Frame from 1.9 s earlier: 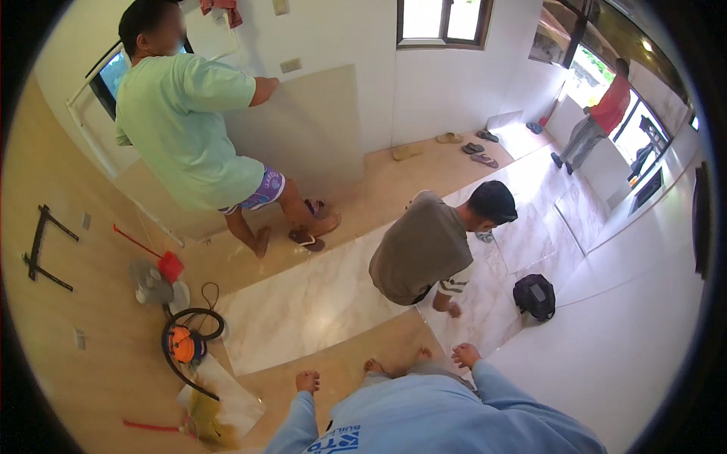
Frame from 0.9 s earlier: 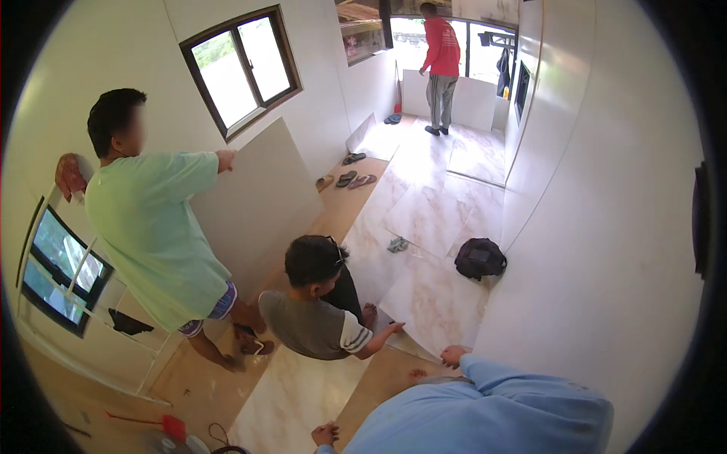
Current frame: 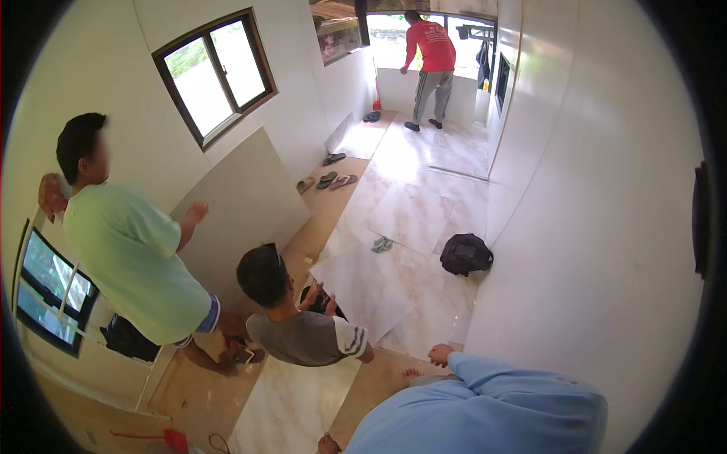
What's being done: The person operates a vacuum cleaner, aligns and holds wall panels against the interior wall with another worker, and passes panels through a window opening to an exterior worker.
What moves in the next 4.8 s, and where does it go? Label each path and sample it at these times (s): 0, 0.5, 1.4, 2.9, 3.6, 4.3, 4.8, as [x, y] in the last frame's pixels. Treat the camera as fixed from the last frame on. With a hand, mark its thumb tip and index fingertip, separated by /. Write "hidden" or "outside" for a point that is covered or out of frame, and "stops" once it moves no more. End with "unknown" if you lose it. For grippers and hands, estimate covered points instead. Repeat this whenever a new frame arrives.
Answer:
large white wall panel: [222, 233] [222, 233] [222, 233] [222, 233] [222, 233] [222, 233] [236, 229]
left hand: [335, 435]/[334, 435] [335, 430]/[335, 432] [340, 426]/[341, 431] [387, 231]/[388, 234] [358, 209]/[356, 206] [266, 133]/[262, 134] [229, 164]/[220, 157]
right hand: [427, 357]/[429, 360] [428, 357]/[429, 361] [454, 353]/[454, 358] [477, 243]/[477, 249] [446, 189]/[447, 194] [406, 167]/[407, 170] [373, 71]/[383, 66]

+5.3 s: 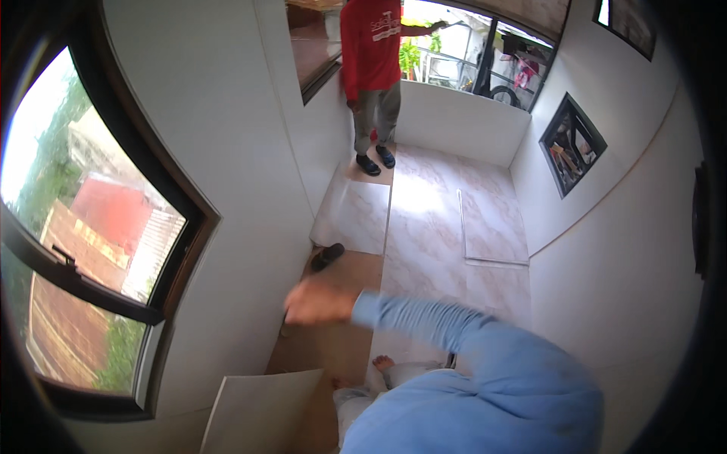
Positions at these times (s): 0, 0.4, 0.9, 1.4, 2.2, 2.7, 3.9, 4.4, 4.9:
large white wall panel: [256, 426] [279, 414] outside outside outside outside [307, 412] [327, 382] [336, 364]
left hand: outside outside outside outside outside outside outside [264, 425]/[267, 420] [295, 387]/[294, 386]
right hand: [290, 314]/[294, 306] [208, 424]/[196, 414] [235, 419]/[228, 410] [234, 415]/[233, 406] [235, 414]/[235, 404] [248, 420]/[249, 417] [285, 352]/[284, 350] [364, 277]/[364, 275] [400, 235]/[399, 234]

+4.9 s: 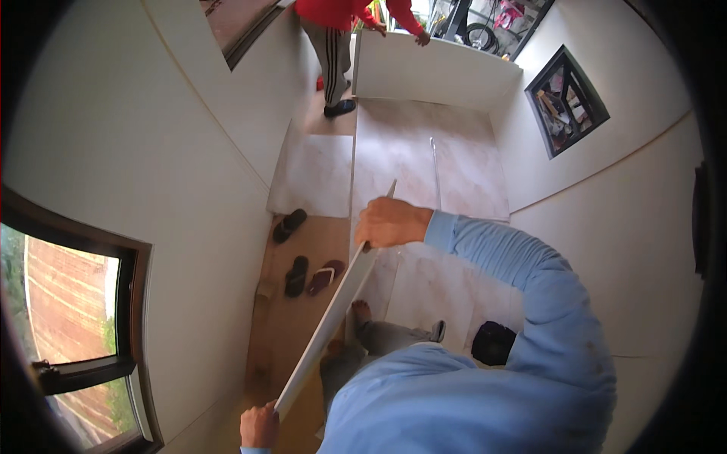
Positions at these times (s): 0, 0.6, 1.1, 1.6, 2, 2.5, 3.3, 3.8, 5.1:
large white wall panel: [318, 346] [311, 325] [287, 361] [274, 370] [282, 342] [286, 321] [300, 305] [295, 309] [366, 152]
left hand: [275, 415]/[274, 413] [286, 399]/[285, 389] [283, 395]/[283, 389] [274, 423]/[263, 413] [252, 439]/[244, 440] [245, 434]/[241, 436] [251, 436]/[247, 438] [246, 436]/[244, 442] [281, 274]/[278, 271]
right hand: [372, 243]/[370, 241] [361, 216]/[359, 218] [314, 344]/[299, 330] [290, 342]/[293, 340] [278, 338]/[283, 337] [270, 336]/[275, 336] [275, 341]/[279, 340] [275, 340]/[278, 339] [389, 118]/[393, 117]

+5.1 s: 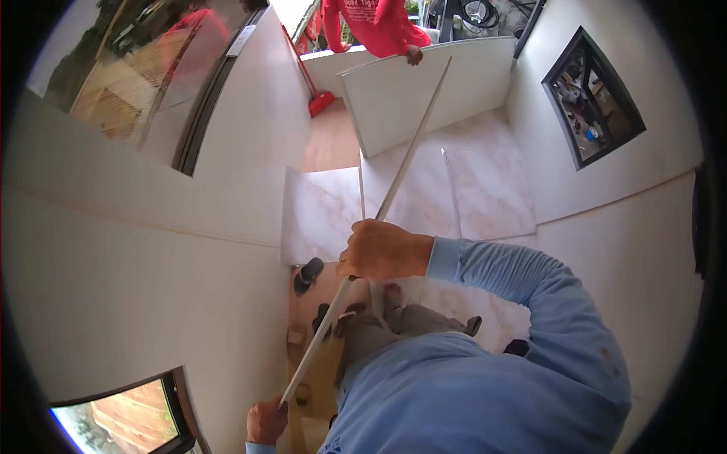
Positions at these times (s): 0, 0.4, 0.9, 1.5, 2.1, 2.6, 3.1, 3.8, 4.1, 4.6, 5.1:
large white wall panel: [343, 295] [356, 252] [362, 201] [362, 164] [338, 157] [344, 154] [385, 135] [409, 107] [414, 100] [402, 110] [401, 109]
left hand: [286, 406]/[284, 402] [286, 372]/[278, 369] [285, 332]/[279, 329] [286, 280]/[279, 291] [309, 248]/[309, 245] [317, 237]/[317, 236] [312, 254]/[311, 248] [361, 149]/[358, 141] [372, 148]/[371, 139] [361, 141]/[361, 138] [360, 140]/[360, 138]
right hand: [357, 272]/[363, 269] [369, 218]/[375, 217] [374, 171]/[376, 169] [372, 135]/[375, 133] [398, 102]/[394, 101] [404, 103]/[401, 102] [398, 115]/[402, 113] [390, 116]/[388, 113] [387, 110]/[380, 98] [451, 139]/[454, 144] [475, 206]/[475, 216]

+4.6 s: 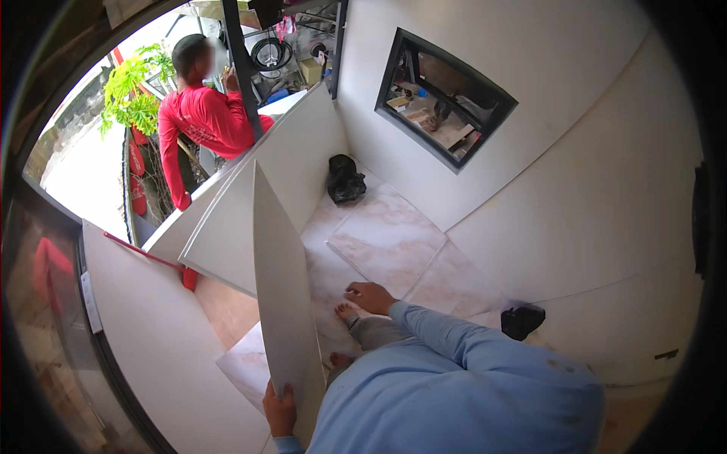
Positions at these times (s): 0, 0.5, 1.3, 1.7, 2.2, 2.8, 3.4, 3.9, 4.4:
right hand: [346, 297]/[349, 292] [400, 309]/[404, 312] [392, 310]/[396, 314] [386, 307]/[390, 308] stops

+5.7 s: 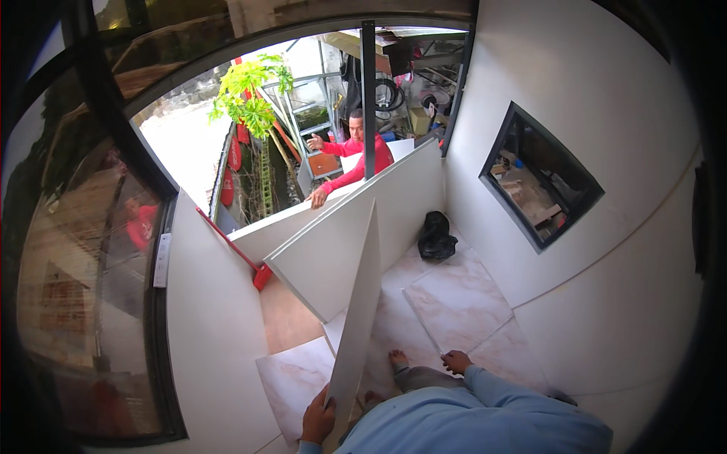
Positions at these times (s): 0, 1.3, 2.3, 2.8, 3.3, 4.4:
large white wall panel: [354, 335] [316, 427] outside outside outside outside
left hand: [333, 401]/[330, 386] outside outside outside outside outside
right hand: [441, 356]/[443, 361] [342, 331]/[339, 326] [317, 384]/[309, 386] [274, 444]/[269, 440] [247, 447]/[244, 441] [208, 439]/[196, 435]

